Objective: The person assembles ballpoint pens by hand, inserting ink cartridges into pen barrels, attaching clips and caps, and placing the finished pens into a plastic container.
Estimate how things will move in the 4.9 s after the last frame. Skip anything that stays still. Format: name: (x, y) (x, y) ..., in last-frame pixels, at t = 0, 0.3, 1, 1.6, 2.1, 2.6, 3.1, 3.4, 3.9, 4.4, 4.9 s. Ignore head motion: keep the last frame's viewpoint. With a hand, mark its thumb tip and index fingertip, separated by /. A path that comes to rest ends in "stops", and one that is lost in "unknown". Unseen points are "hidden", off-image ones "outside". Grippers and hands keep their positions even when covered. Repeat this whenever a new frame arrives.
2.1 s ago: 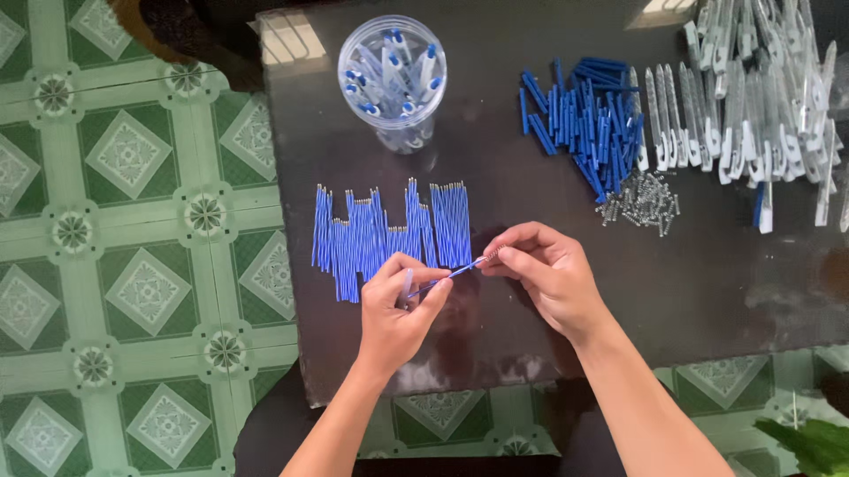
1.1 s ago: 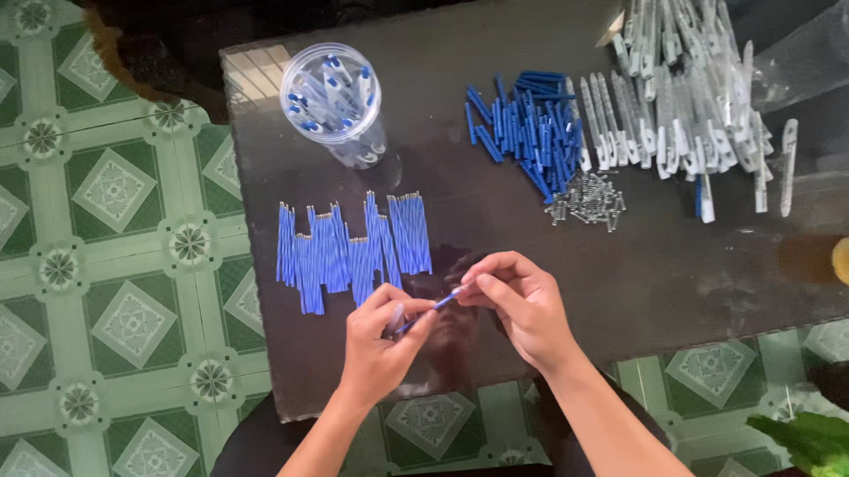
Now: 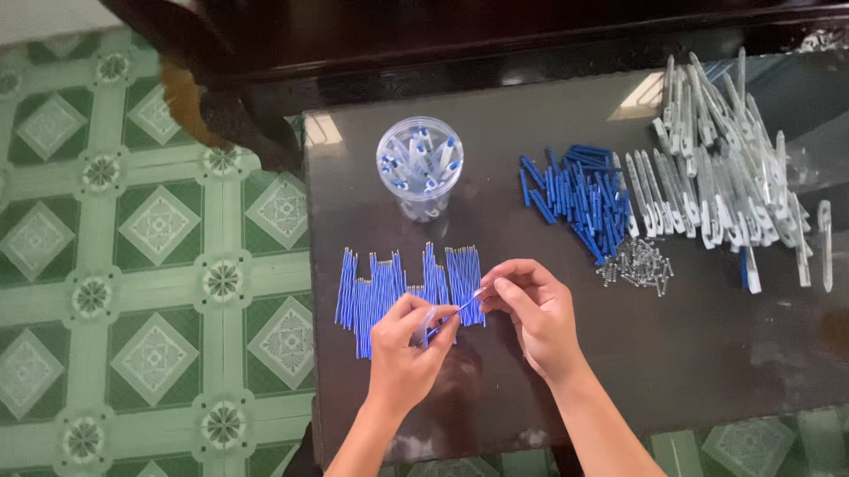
clear pen barrel with white clip: (423, 327) (421, 321) (379, 290) (408, 299) (404, 302) (381, 296) (370, 293) (366, 292) stops
blue ink cartridge: (460, 309) (460, 305) (427, 341) (435, 320) (461, 322) (441, 316) (433, 308) stops
blue plastic pen plunger: hidden hidden hidden hidden hidden hidden (539, 235) (536, 238) (466, 309) stops
left hand: (455, 318)/(458, 312) (455, 315)/(454, 311) (370, 284)/(385, 257) (408, 296)/(420, 283) (390, 296)/(401, 297) (369, 290)/(379, 292) (360, 286)/(369, 288) (356, 285)/(365, 287) stops
right hand: (497, 282)/(494, 278) (470, 302)/(463, 299) (434, 356)/(427, 353) (447, 336)/(448, 312) (536, 254)/(518, 257) (544, 247)/(553, 239) (546, 248)/(559, 257) (544, 248)/(547, 244) (469, 317)/(464, 302) (468, 318)/(463, 308) (471, 314)/(478, 309)

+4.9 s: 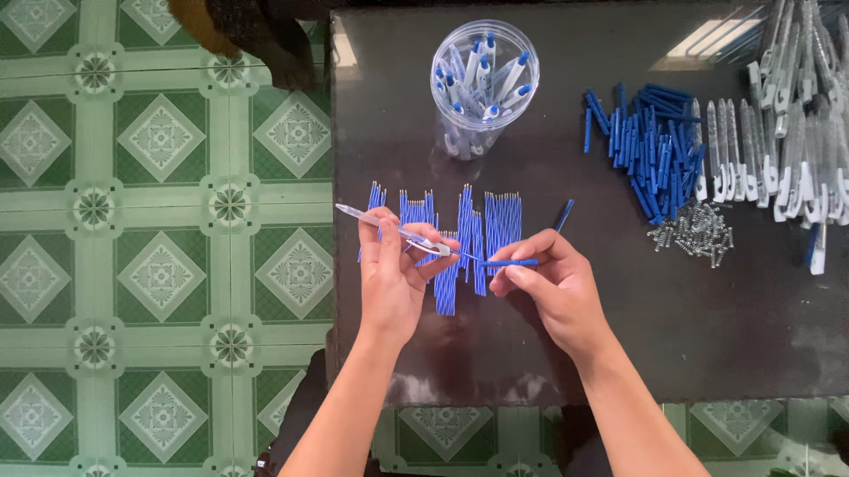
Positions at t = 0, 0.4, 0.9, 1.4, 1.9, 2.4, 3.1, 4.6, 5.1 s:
clear pen barrel with white clip: (394, 231) (395, 230) (420, 237) (436, 243) (601, 162) hidden hidden hidden hidden
blue plastic pen plunger: (511, 262) (506, 262) (484, 263) (494, 273) (707, 186) hidden hidden hidden hidden
clear pen barrel with white clip: hidden hidden hidden hidden hidden hidden hidden (478, 276) (429, 256)
left hand: (379, 222)/(390, 225) (380, 223)/(391, 226) (420, 233)/(422, 234) (435, 235)/(436, 236) (465, 251)/(476, 250) (451, 245)/(461, 252) (435, 244)/(441, 242) (495, 277)/(511, 263) (423, 239)/(448, 239)
right hand: (511, 267)/(518, 261) (502, 268)/(509, 261) (480, 278)/(479, 256) (489, 282)/(488, 256) (673, 187)/(658, 171) (686, 127)/(670, 105) (805, 157)/(807, 154) (499, 323)/(490, 302) (532, 250)/(525, 246)

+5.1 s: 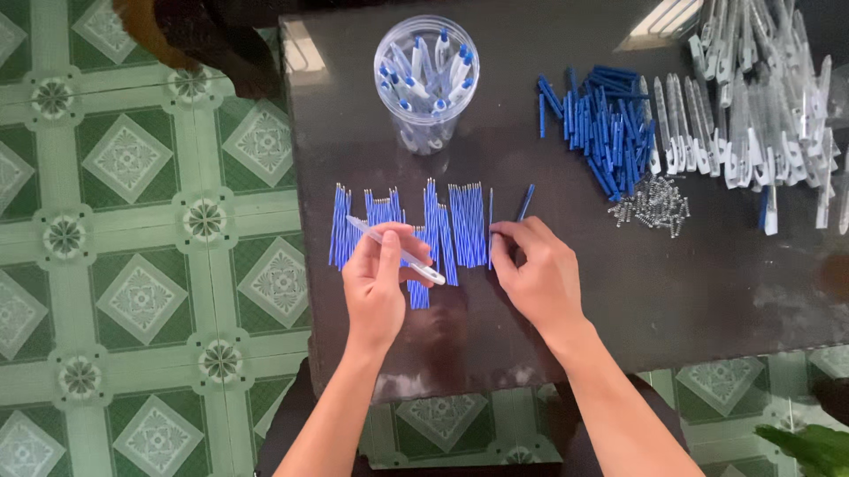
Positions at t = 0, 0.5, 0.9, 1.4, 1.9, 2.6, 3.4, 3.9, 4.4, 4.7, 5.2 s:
clear pen barrel with white clip: (395, 250) (405, 248) (432, 260) (425, 259) (377, 243) (381, 245) (392, 246) (392, 247) (393, 246) (398, 247) (435, 265)
blue ink cartridge: (491, 227) (500, 217) (477, 252) (477, 244) (433, 215) (435, 217) (445, 226) (445, 227) (445, 226) (450, 227) (479, 267)
small metal spring: hidden hidden hidden hidden hidden hidden hidden hidden (608, 209) (596, 210) (530, 253)
left hand: (388, 235)/(413, 232) (403, 235)/(421, 222) (477, 281)/(465, 264) (461, 264)/(459, 264) (416, 246)/(416, 244) (418, 248)/(420, 247) (429, 251)/(429, 249) (427, 251)/(429, 249) (427, 251)/(427, 251) (432, 253)/(432, 253) (463, 275)/(463, 271)
right hand: (499, 235)/(492, 233) (511, 227)/(512, 228) (479, 268)/(474, 248) (499, 263)/(499, 234) (620, 231)/(624, 209) (618, 230)/(621, 220) (612, 222)/(616, 218) (614, 220)/(609, 186) (617, 216)/(600, 190) (604, 217)/(596, 195) (542, 253)/(537, 246)

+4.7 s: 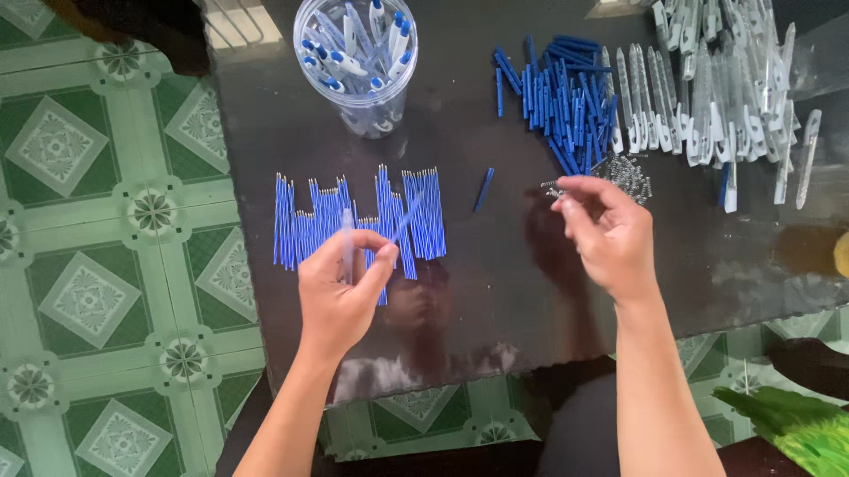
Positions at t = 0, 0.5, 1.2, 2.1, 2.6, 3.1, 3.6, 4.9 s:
blue plastic pen plunger: (484, 189) (484, 189) (484, 189) (484, 189) (484, 189) (484, 189) (460, 221) (457, 254)
clear pen barrel with white clip: (348, 246) (389, 264) (398, 269) (359, 246) (358, 241) (351, 239) (291, 230) (326, 231)
blue ink cartridge: (405, 223) (437, 265) (449, 268) (435, 317) (446, 277) (433, 267) (383, 233) (410, 254)
small metal spring: (560, 196) (492, 246) (467, 256) hidden hidden hidden hidden hidden
left hand: (386, 251)/(386, 251) (420, 274)/(420, 270) (445, 284)/(436, 278) (353, 240)/(377, 220) (378, 251)/(369, 242) (368, 245)/(359, 235) (307, 227)/(299, 220) (341, 234)/(332, 229)
right hand: (568, 203)/(559, 180) (504, 246)/(498, 239) (449, 272)/(442, 269) (427, 305)/(410, 288) (449, 257)/(454, 257) (485, 207)/(482, 186) (472, 233)/(463, 219) (451, 262)/(460, 252)

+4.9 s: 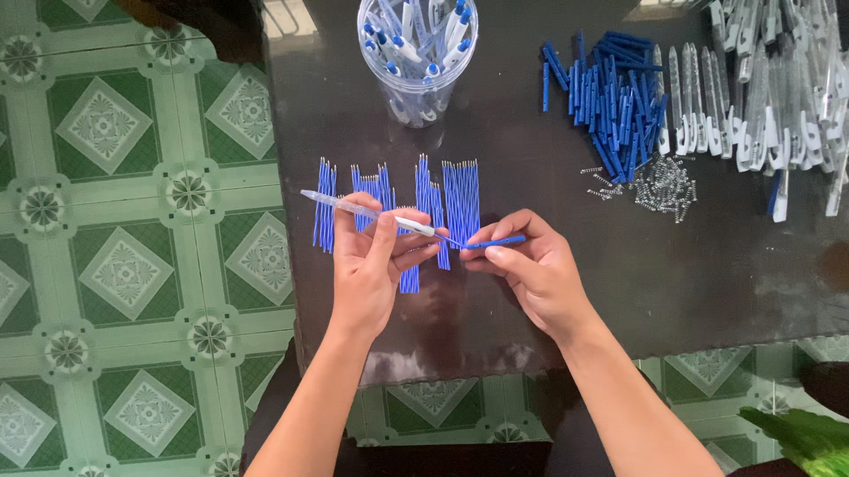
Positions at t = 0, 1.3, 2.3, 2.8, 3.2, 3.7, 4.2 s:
blue plastic pen plunger: (495, 242) (537, 227) hidden hidden hidden hidden hidden
clear pen barrel with white clip: (369, 212) (465, 242) hidden hidden hidden hidden hidden
clear pen barrel with white clip: hidden hidden hidden hidden (613, 120) (399, 238) (398, 235)
left hand: (384, 215)/(374, 210) (472, 270)/(454, 230) (448, 255)/(453, 250) (447, 253)/(450, 250) (450, 252)/(458, 235) (406, 229)/(427, 226) (405, 226)/(425, 223)
right hand: (488, 250)/(497, 241) (508, 236)/(508, 222) (694, 126)/(691, 132) (674, 130)/(677, 136) (616, 160)/(613, 170) (494, 216)/(483, 206) (489, 203)/(498, 194)

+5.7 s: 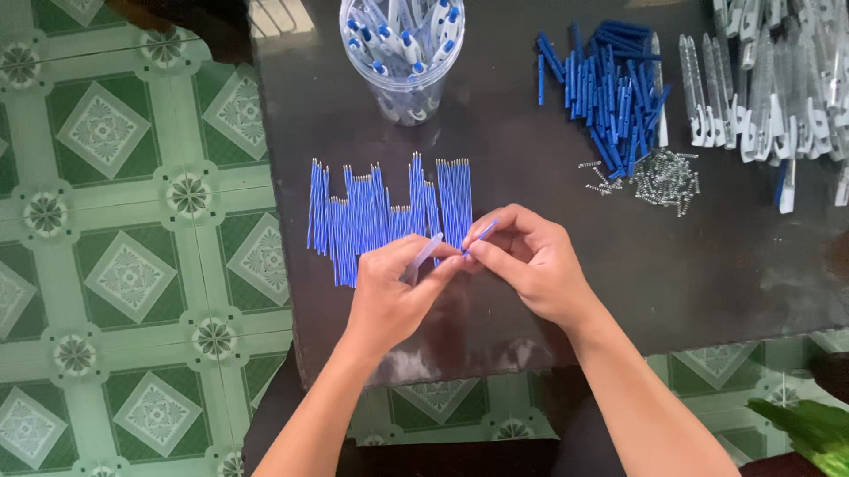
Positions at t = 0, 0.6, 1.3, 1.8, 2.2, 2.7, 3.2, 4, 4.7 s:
clear pen barrel with white clip: (421, 257) (381, 240) (406, 247) (407, 247) (411, 251) (351, 215) (367, 219) (379, 226) (351, 217)
blue ink cartridge: (468, 246) (441, 219) (462, 240) (462, 239) (468, 241) (431, 298) (429, 283) (467, 237) (441, 223)
left hand: (458, 262)/(458, 258) (417, 241)/(421, 238) (436, 253)/(441, 250) (437, 254)/(441, 252) (447, 257)/(453, 252) (352, 221)/(371, 189) (370, 227)/(388, 194) (403, 232)/(393, 225) (374, 223)/(361, 216)
right hand: (476, 247)/(477, 242) (584, 172)/(586, 159) (527, 209)/(528, 203) (526, 212)/(527, 206) (463, 247)/(462, 237) (431, 305)/(421, 303) (440, 290)/(424, 286) (581, 161)/(572, 173) (514, 216)/(506, 183)

